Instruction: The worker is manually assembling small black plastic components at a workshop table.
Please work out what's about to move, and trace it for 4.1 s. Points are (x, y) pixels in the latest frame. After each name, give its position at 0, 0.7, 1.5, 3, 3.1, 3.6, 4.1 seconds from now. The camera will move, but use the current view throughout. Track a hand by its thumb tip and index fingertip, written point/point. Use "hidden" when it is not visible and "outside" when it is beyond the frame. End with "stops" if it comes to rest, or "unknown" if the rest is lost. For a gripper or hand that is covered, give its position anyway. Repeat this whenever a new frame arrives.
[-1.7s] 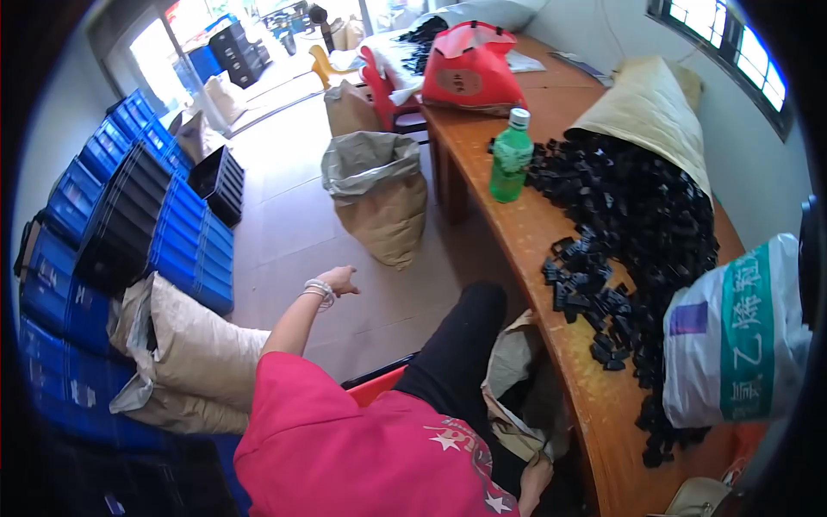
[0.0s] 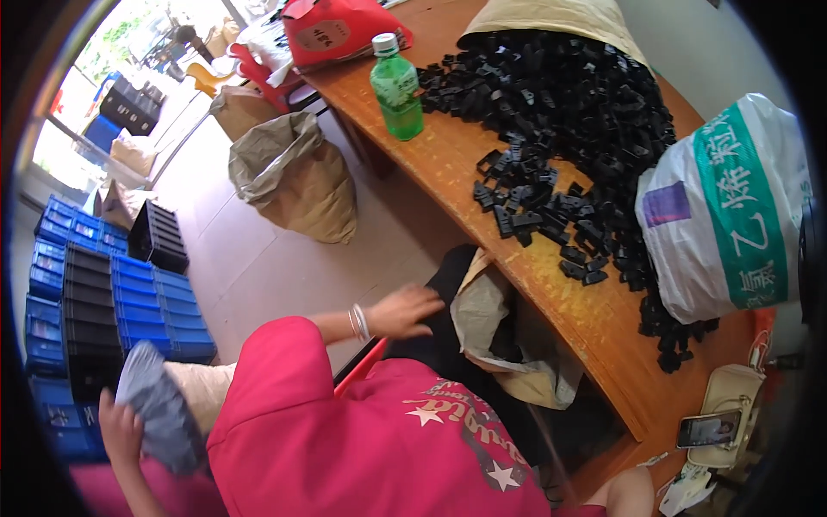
small black plastic part: hidden hidden hidden (472, 158) (483, 166) (536, 281) (542, 307)
left hand: (419, 325)/(431, 296) (274, 152)/(242, 130) (407, 262)/(410, 247) (479, 172)/(465, 169) (486, 183)/(471, 169) (550, 300)/(552, 288) (547, 326)/(550, 308)
right hand: outside outside outside (655, 346)/(672, 334) (654, 346)/(674, 334) (651, 360)/(667, 358) (660, 371)/(674, 363)

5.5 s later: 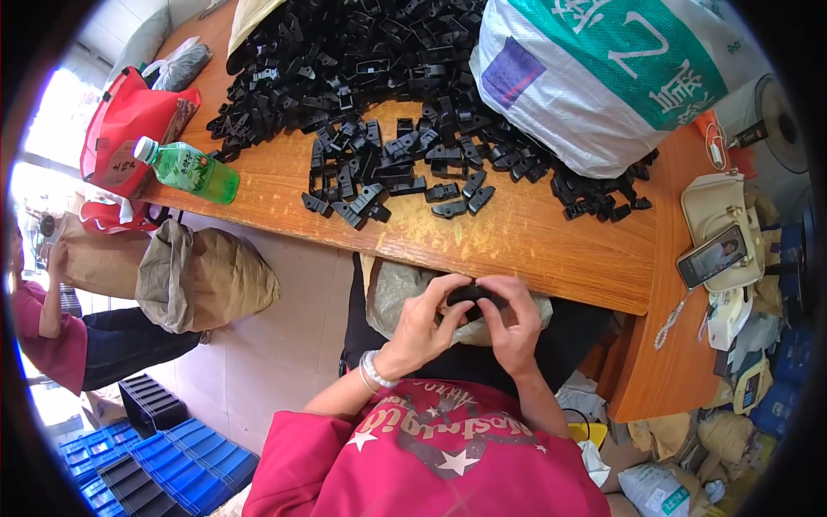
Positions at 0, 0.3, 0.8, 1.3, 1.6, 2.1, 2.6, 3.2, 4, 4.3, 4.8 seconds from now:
brown collection sack with woven lining: (420, 297) (446, 303) (450, 302) (457, 324) (441, 322) stops
small black plastic part: hidden hidden hidden hidden hidden (510, 206) (481, 254) (477, 266) hidden hidden hidden
small black plastic part: hidden hidden hidden hidden hidden hidden hidden hidden (376, 207) (431, 251) (450, 264)
small black plastic part: hidden hidden hidden hidden hidden hidden (451, 203) (451, 203) (453, 205) (461, 233) (463, 260)
left hand: (470, 307)/(465, 275) (464, 359)/(457, 325) (415, 346)/(418, 340) (427, 388)/(413, 377) (444, 222)/(435, 208) (402, 188)/(401, 179) (469, 285)/(471, 253) (465, 286)/(469, 247) (390, 196)/(370, 196) (440, 264)/(431, 235) (458, 272)/(461, 245)
right hand: (480, 301)/(485, 279) (476, 325)/(481, 303) (508, 328)/(502, 325) (512, 379)/(512, 368) (502, 235)/(506, 230) (506, 212)/(519, 214) (495, 264)/(497, 250) (482, 278)/(490, 244) (471, 215)/(467, 200) (471, 252)/(480, 237) (473, 268)/(474, 251)

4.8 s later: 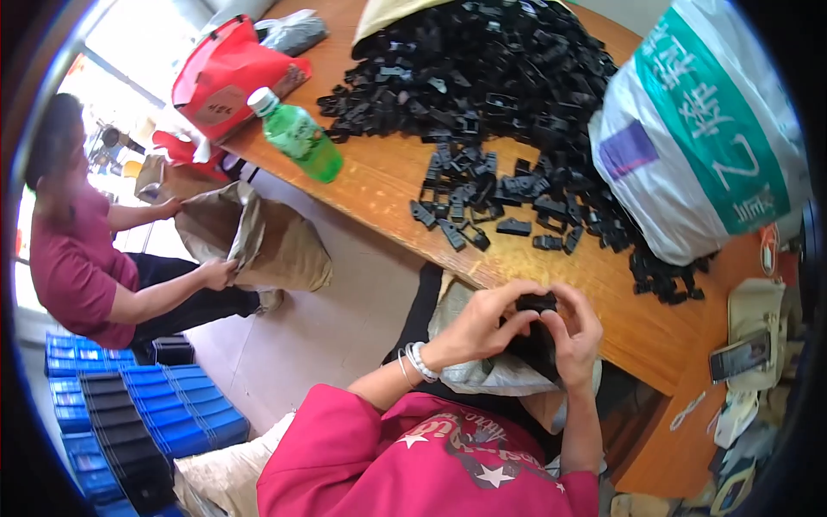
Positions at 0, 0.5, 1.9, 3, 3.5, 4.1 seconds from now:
heap of black plastic parts: (491, 90) (491, 90) (499, 93) (489, 105) (489, 105) (493, 114)
left hand: (533, 312)/(543, 289) (392, 226)/(388, 224) (388, 76)/(373, 86) (379, 109)/(369, 113) (321, 230)/(310, 216) (357, 55)/(343, 72)
right hand: (545, 312)/(551, 297) (536, 349)/(541, 338) (450, 237)/(432, 218) (441, 236)/(431, 208) (442, 234)/(434, 203) (457, 249)/(430, 226)

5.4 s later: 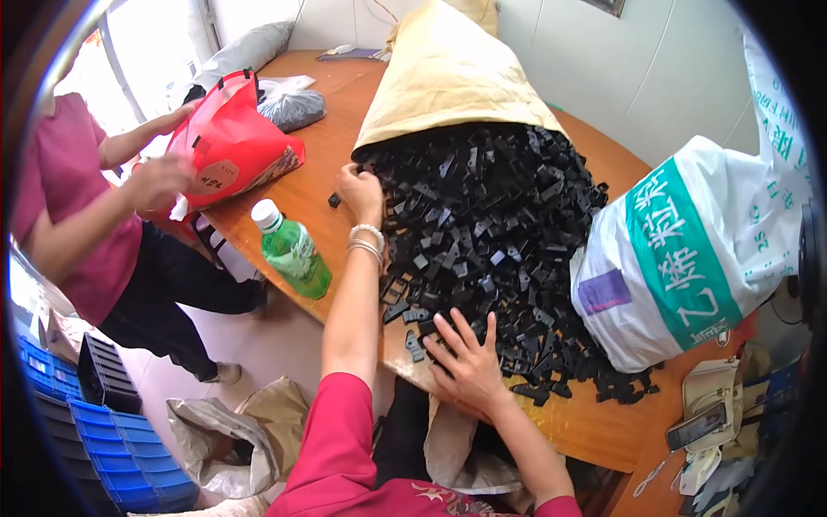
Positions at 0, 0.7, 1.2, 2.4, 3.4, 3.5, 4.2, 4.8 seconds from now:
green plastic bottle: (292, 253) (292, 253) (292, 253) (292, 253) (686, 467) (689, 475) (682, 482) (685, 487)
large tan paper sack of black parts: (450, 80) (469, 92) (476, 91) stops
heap of black plastic parts: (485, 239) (493, 245) (482, 256) stops
left hand: (360, 174)/(355, 167) (396, 167)/(392, 165) (384, 171)/(377, 165) (389, 218)/(387, 209) (586, 465)/(620, 431) (585, 464)/(617, 431) (567, 459)/(592, 441) (571, 445)/(595, 429)
right hand: (434, 367)/(429, 343) (440, 371)/(429, 346) (440, 358)/(440, 335) (417, 368)/(413, 343) (644, 455)/(676, 466) (652, 462)/(679, 477) (661, 468)/(675, 487) (674, 482)/(691, 505)

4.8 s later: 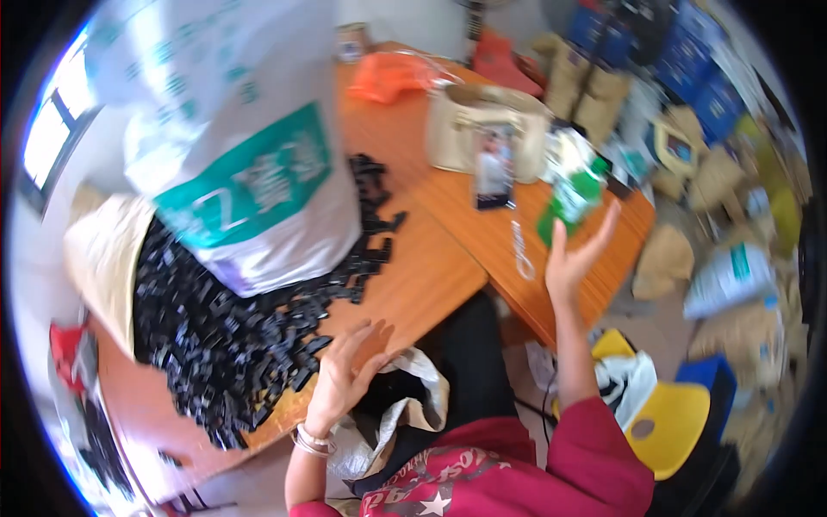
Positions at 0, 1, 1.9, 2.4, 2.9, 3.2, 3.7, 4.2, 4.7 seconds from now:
white woven sack with teal band: (239, 162) (251, 191) (239, 192) (221, 204) (237, 270) stops
small black plastic part: hidden hidden hidden hidden hidden hidden (277, 378) (337, 400) (350, 395)
small black plastic part: hidden hidden hidden hidden hidden hidden (349, 311) (383, 327) (374, 331)
left hand: (376, 357)/(369, 328) (209, 161)/(205, 162) (155, 179)/(171, 195) (126, 189)/(137, 189) (335, 376)/(282, 349) (313, 394)/(283, 381) (291, 382)/(283, 387) (347, 401)/(329, 387) (355, 405)/(343, 389)
right hand: (546, 220)/(600, 204) (414, 228)/(434, 190) (312, 356)/(283, 316) (305, 344)/(284, 297) (311, 325)/(295, 305) (333, 329)/(309, 312) (360, 319)/(338, 300) (380, 330)/(377, 305) (387, 334)/(371, 317)

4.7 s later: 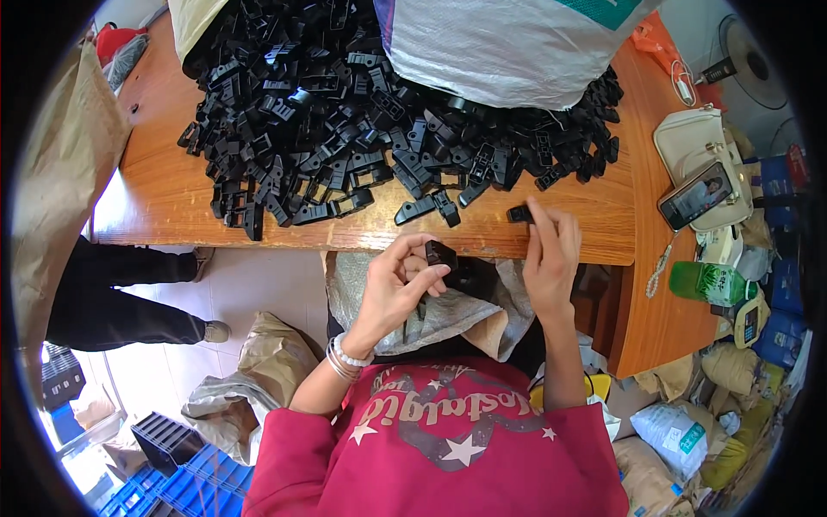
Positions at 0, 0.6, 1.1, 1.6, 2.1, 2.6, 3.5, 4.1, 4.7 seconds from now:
small black plastic part: (521, 215) (459, 268) hidden hidden hidden hidden hidden hidden hidden
small black plastic part: (415, 209) (415, 209) (420, 208) (413, 240) (416, 251) (418, 249) (423, 250) (435, 270) (435, 269)
small black plastic part: (447, 208) (447, 208) (443, 206) (461, 222) (428, 252) (430, 250) (443, 248) (454, 267) (454, 266)
left hand: (439, 270)/(436, 242) (442, 277)/(441, 250) (408, 229)/(407, 209) (393, 241)/(408, 229) (428, 265)/(433, 233) (431, 257)/(439, 236) (435, 263)/(437, 225) (445, 277)/(443, 246) (435, 284)/(430, 262)
right hand: (527, 227)/(534, 201) (460, 275)/(460, 250) (452, 225)/(453, 210) (454, 236)/(460, 215) (448, 261)/(445, 251) (448, 256)/(444, 246) (446, 255)/(446, 228) (460, 270)/(457, 255) (454, 291)/(452, 275)

